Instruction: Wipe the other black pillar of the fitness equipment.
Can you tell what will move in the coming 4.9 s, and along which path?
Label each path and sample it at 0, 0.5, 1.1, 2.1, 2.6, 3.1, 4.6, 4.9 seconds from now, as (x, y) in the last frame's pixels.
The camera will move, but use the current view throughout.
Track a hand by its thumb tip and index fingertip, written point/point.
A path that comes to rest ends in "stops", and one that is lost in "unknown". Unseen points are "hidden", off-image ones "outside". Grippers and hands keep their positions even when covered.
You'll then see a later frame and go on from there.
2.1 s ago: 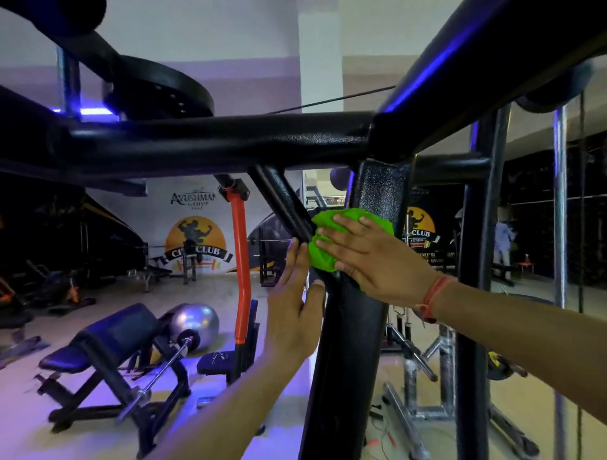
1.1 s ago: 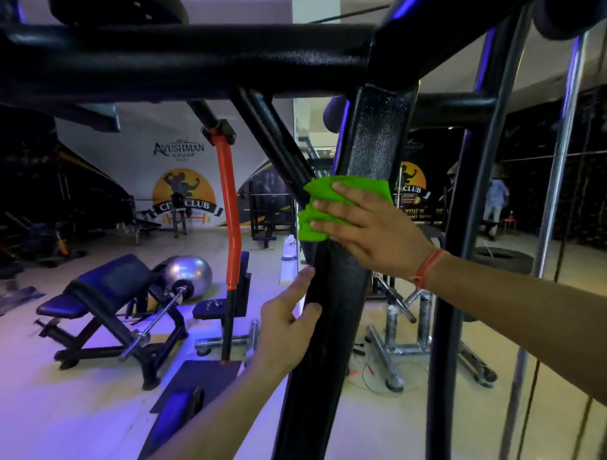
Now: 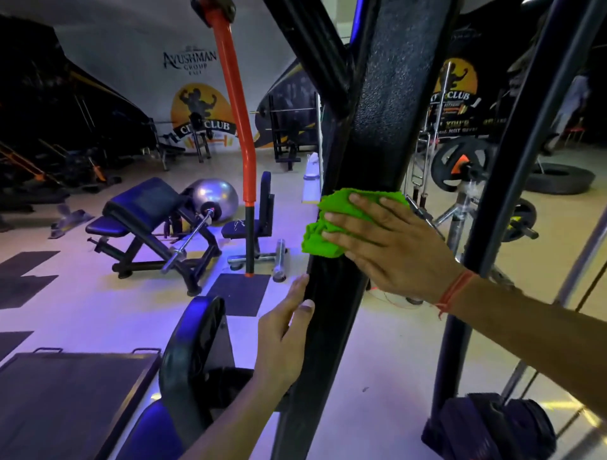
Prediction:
green cleaning cloth: (349, 220) (334, 253) (334, 270) (331, 289) (324, 318) (321, 341) (279, 407) (277, 414)
left hand: (308, 302)/(307, 277) (310, 329)/(306, 300) (321, 352)/(310, 312) (313, 362)/(303, 332) (304, 391)/(298, 354) (299, 411)/(296, 376) (246, 424)/(235, 404) (252, 424)/(238, 403)
right hand: (352, 245)/(330, 219) (338, 267)/(318, 250) (330, 282)/(314, 254) (320, 305)/(308, 275) (314, 333)/(304, 308) (319, 356)/(307, 329) (284, 422)/(265, 412) (280, 431)/(264, 420)

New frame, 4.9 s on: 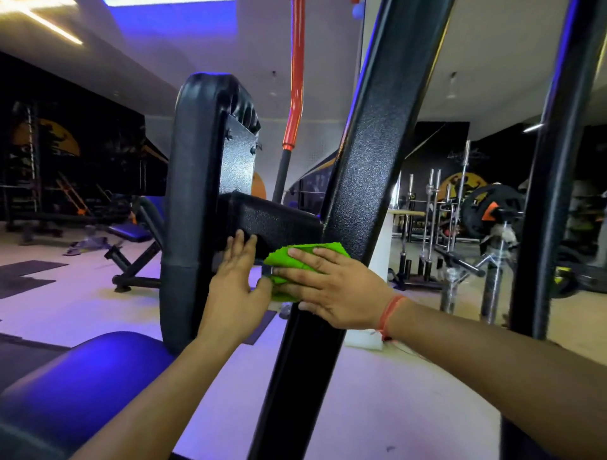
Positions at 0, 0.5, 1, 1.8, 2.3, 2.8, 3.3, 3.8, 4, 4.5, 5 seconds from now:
green cleaning cloth: (300, 267) (329, 274) (321, 307) (281, 436) outside outside outside outside outside outside outside
left hand: (261, 276)/(252, 234) (303, 344)/(298, 298) (285, 412)/(279, 362) outside outside outside outside outside outside outside outside
right hand: (300, 296)/(280, 275) (326, 300)/(315, 272) (325, 329)/(311, 301) outside/(262, 441) outside outside outside outside outside outside outside

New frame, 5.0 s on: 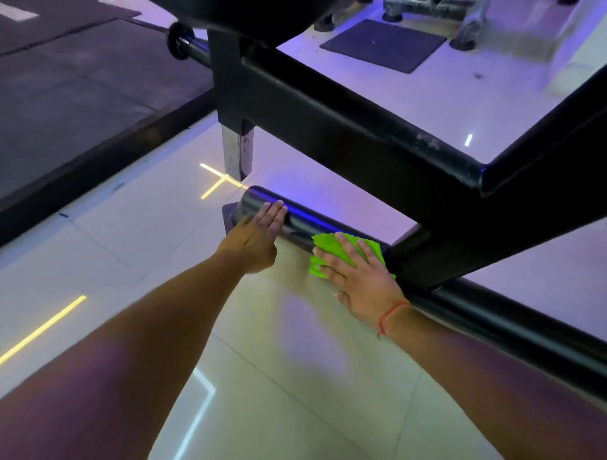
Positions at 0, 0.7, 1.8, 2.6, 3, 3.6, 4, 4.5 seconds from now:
green cleaning cloth: (345, 256) (343, 251) (469, 300) outside outside outside outside outside
left hand: (270, 243)/(282, 207) (258, 254)/(271, 205) (385, 289)/(353, 254) (505, 345)/(502, 307) (555, 368)/(557, 324) outside outside outside
right hand: (340, 291)/(320, 259) (332, 283)/(320, 250) (454, 318)/(457, 285) outside outside outside outside outside

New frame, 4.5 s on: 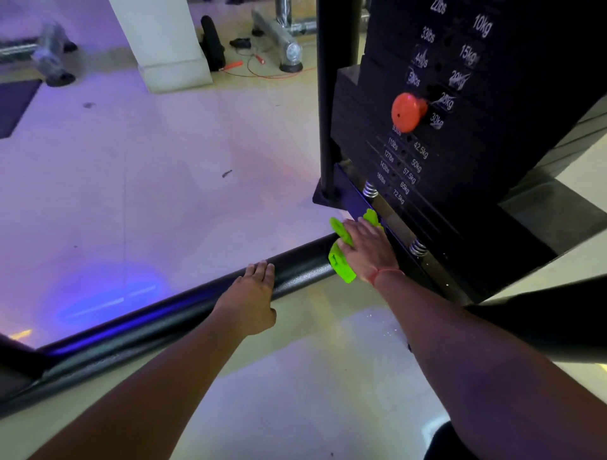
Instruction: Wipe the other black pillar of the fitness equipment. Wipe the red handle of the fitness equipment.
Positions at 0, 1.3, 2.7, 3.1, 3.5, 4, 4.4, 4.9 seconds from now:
green cleaning cloth: (349, 245) (187, 450) hidden hidden hidden hidden hidden hidden
left hand: (271, 304)/(271, 259) outside/(137, 429) unknown
right hand: (341, 240)/(345, 223) (169, 429)/(185, 368) unknown

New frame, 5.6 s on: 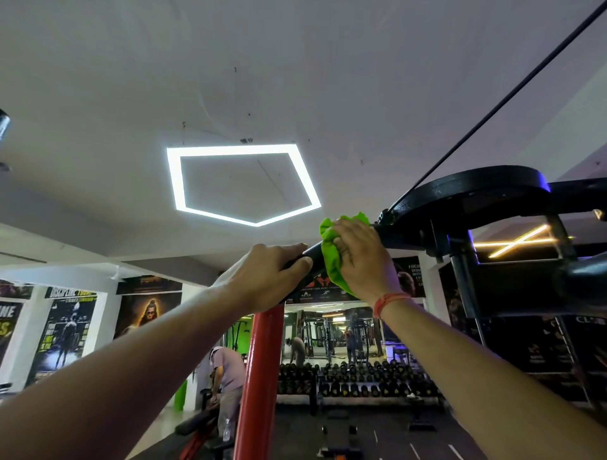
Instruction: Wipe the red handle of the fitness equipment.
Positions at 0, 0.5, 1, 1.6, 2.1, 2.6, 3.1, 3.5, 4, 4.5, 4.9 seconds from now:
green cleaning cloth: (340, 249) (328, 271) (288, 280) (267, 316) (260, 337) outside outside outside outside outside outside
left hand: (310, 256)/(314, 258) (278, 262)/(290, 268) (232, 284)/(267, 289) (216, 329)/(252, 329) (188, 426)/(238, 425) outside outside outside outside outside outside
right hand: (339, 240)/(333, 226) (319, 252)/(311, 235) (293, 289)/(277, 265) (270, 341)/(251, 323) (269, 354)/(255, 335) outside outside outside outside outside outside

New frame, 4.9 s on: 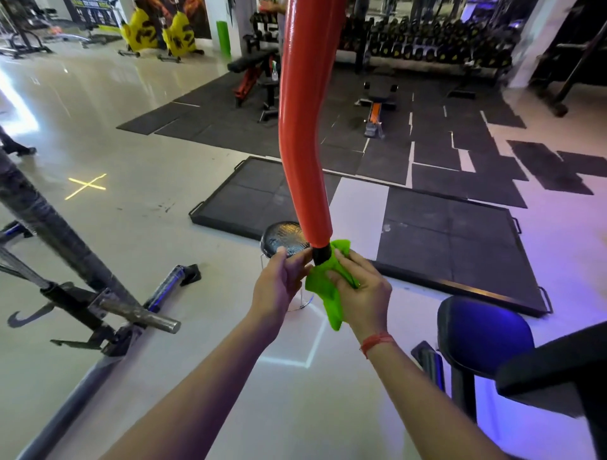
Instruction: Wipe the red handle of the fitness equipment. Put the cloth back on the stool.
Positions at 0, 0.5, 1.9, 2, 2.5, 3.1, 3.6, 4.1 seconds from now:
green cleaning cloth: (330, 282) (337, 302) (348, 312) (357, 335) (356, 338) (306, 357) (246, 339) (237, 257)
left hand: (283, 252)/(317, 251) (286, 256)/(317, 256) (308, 261)/(337, 268) (306, 262)/(334, 270) (308, 276)/(331, 279) (295, 348)/(298, 336) (228, 333)/(236, 306) (237, 242)/(235, 244)
right hand: (333, 274)/(339, 251) (342, 295)/(341, 283) (355, 300)/(355, 300) (360, 323)/(355, 321) (356, 322)/(361, 310) (313, 337)/(309, 335) (248, 320)/(256, 313) (239, 260)/(241, 255)

